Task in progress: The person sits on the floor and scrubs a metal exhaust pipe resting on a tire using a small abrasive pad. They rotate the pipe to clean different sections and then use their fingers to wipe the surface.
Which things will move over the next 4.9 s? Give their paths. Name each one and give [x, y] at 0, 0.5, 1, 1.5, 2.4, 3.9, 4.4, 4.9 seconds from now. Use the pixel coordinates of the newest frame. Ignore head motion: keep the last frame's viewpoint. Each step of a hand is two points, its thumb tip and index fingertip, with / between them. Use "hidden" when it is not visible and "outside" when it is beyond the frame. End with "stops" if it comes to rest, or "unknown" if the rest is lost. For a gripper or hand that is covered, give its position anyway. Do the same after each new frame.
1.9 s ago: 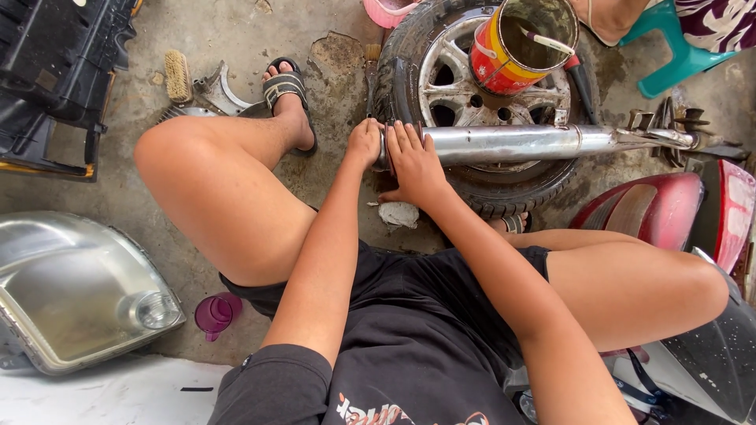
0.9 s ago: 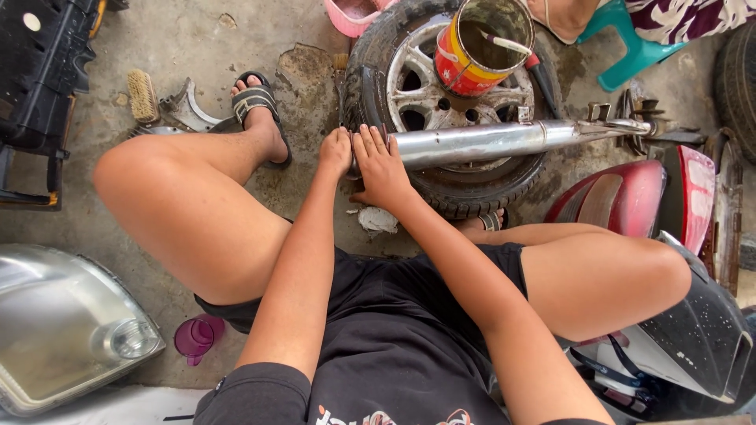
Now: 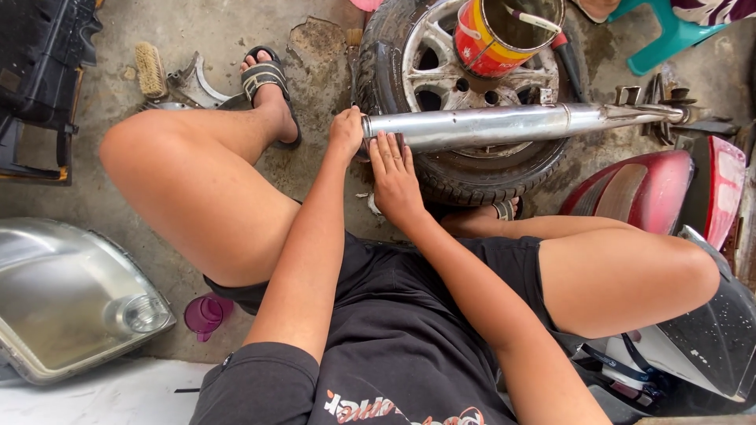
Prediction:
chrome exhaust pipe: [524, 123] [528, 129] [529, 130] [531, 130] [528, 131] [517, 134] stops
small grey abrasive pad: [399, 141] hidden hidden hidden [405, 126] [411, 153] [390, 161] [389, 155]
left hand: [357, 107]/[368, 118] [356, 111]/[365, 125] [356, 114]/[371, 120] [356, 115]/[365, 125] [349, 121]/[364, 123] [370, 132]/[375, 140] [367, 138]/[375, 141] [365, 141]/[377, 142]
right hand: [379, 176]/[372, 140] [376, 133]/[369, 120] [371, 133]/[370, 125] [368, 129]/[368, 123] [410, 130]/[396, 122] [398, 156]/[389, 143] [378, 160]/[373, 151] [378, 155]/[376, 148]

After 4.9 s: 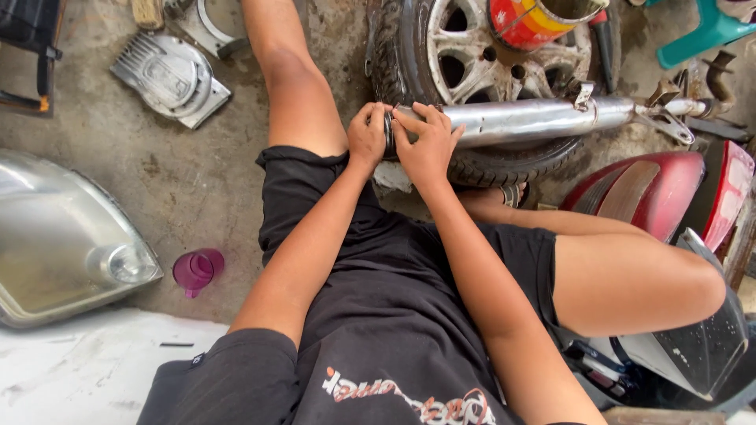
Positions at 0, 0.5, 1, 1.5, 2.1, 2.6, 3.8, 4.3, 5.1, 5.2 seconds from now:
left hand: [382, 104]/[394, 107] [373, 108]/[387, 110] [374, 105]/[389, 109] [376, 106]/[389, 109] [371, 98]/[388, 106] [368, 96]/[391, 107] [376, 92]/[393, 104] [378, 91]/[392, 108] stops
right hand: [397, 121]/[395, 113] [391, 115]/[387, 110] [401, 131]/[394, 119] [398, 132]/[392, 117] [392, 130]/[388, 108] [374, 145]/[393, 112] [371, 162]/[397, 118] [387, 149]/[395, 123] [407, 129]/[399, 113] [403, 131]/[399, 114]

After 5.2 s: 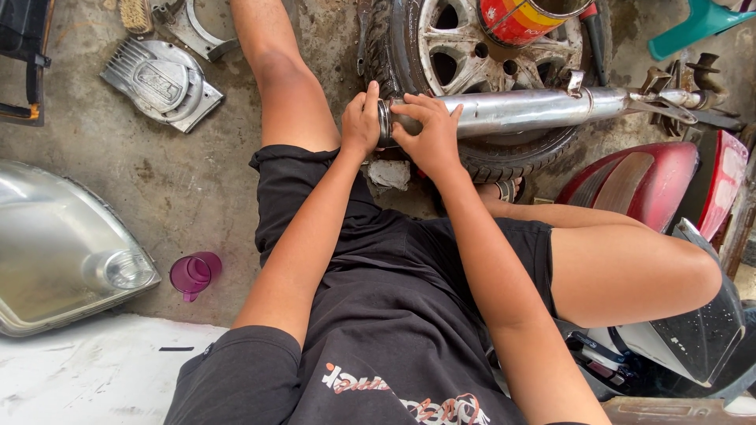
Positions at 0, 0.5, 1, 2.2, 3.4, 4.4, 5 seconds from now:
small grey abrasive pad: [408, 123] [403, 109] [403, 125] [404, 115] [403, 118] [401, 103] [401, 131]
right hand: [397, 128]/[392, 110] [390, 118]/[390, 106] [394, 135]/[393, 119] [390, 124]/[395, 108] [391, 127]/[396, 109] [392, 109]/[390, 102] [393, 134]/[395, 122]

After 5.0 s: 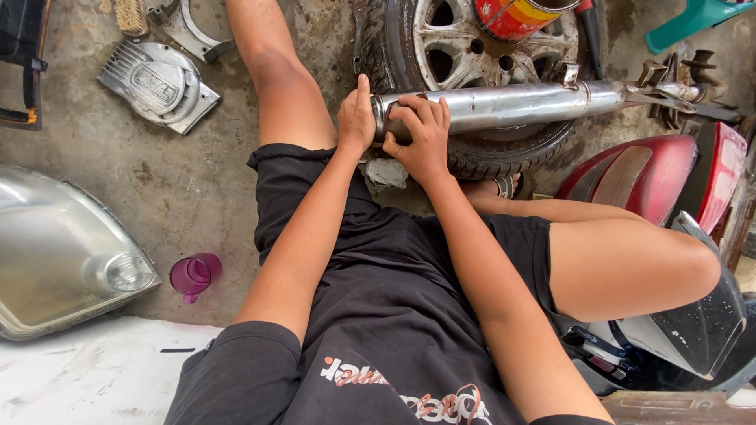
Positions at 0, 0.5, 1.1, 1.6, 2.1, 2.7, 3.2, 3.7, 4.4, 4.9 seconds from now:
small grey abrasive pad: [398, 128] [402, 122] [407, 117] [402, 95] [405, 101] [402, 97] [399, 103] [400, 108] [401, 116] [405, 105]
left hand: [361, 77]/[365, 110] [368, 94]/[370, 114] [375, 87]/[381, 87] [373, 88]/[377, 90] [380, 87]/[379, 97] [377, 89]/[376, 98] [374, 90]/[372, 104] stops
right hand: [390, 131]/[391, 118] [382, 97]/[384, 104] [398, 121]/[403, 107] [386, 100]/[391, 93] [392, 103]/[394, 96] [387, 100]/[394, 95] [390, 100]/[390, 97] [390, 95]/[392, 96] [393, 113]/[394, 106] [388, 112]/[391, 106]

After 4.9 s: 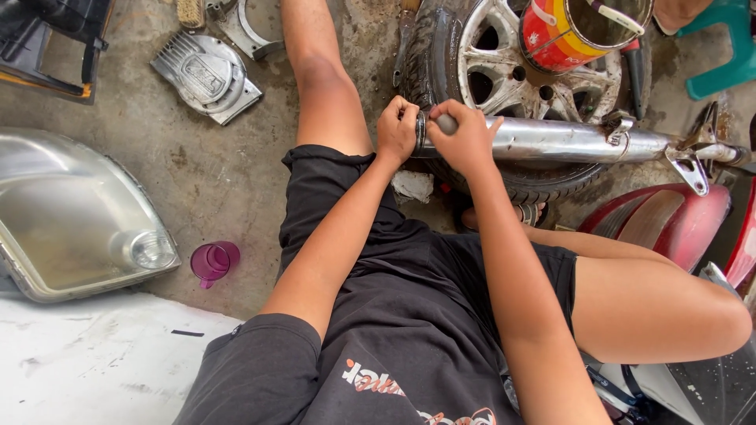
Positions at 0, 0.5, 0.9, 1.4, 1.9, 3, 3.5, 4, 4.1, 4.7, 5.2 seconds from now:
right hand: [427, 127]/[432, 121] [426, 127]/[433, 122] [425, 122]/[433, 118] [430, 116]/[432, 119] [433, 125]/[436, 119] [428, 127]/[439, 121] [423, 120]/[434, 119] [431, 135]/[438, 125] [429, 125]/[436, 119] [429, 142]/[439, 130] [429, 125]/[437, 119]

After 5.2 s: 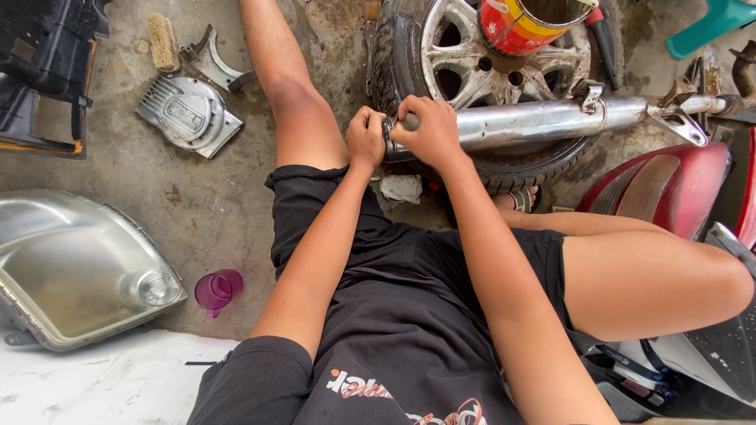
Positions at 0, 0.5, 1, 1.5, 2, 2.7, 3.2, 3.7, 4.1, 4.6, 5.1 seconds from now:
small grey abrasive pad: [410, 122] [410, 124] [410, 127] [411, 134] hidden hidden [408, 126] [410, 137] stops
right hand: [397, 129]/[403, 122] [393, 121]/[400, 120] [400, 138]/[403, 126] [399, 140]/[404, 128] [393, 124]/[398, 121] [393, 124]/[400, 123] [397, 134]/[402, 123] [398, 144]/[402, 130] [393, 126]/[399, 125] [393, 125]/[399, 124] [400, 144]/[403, 133]

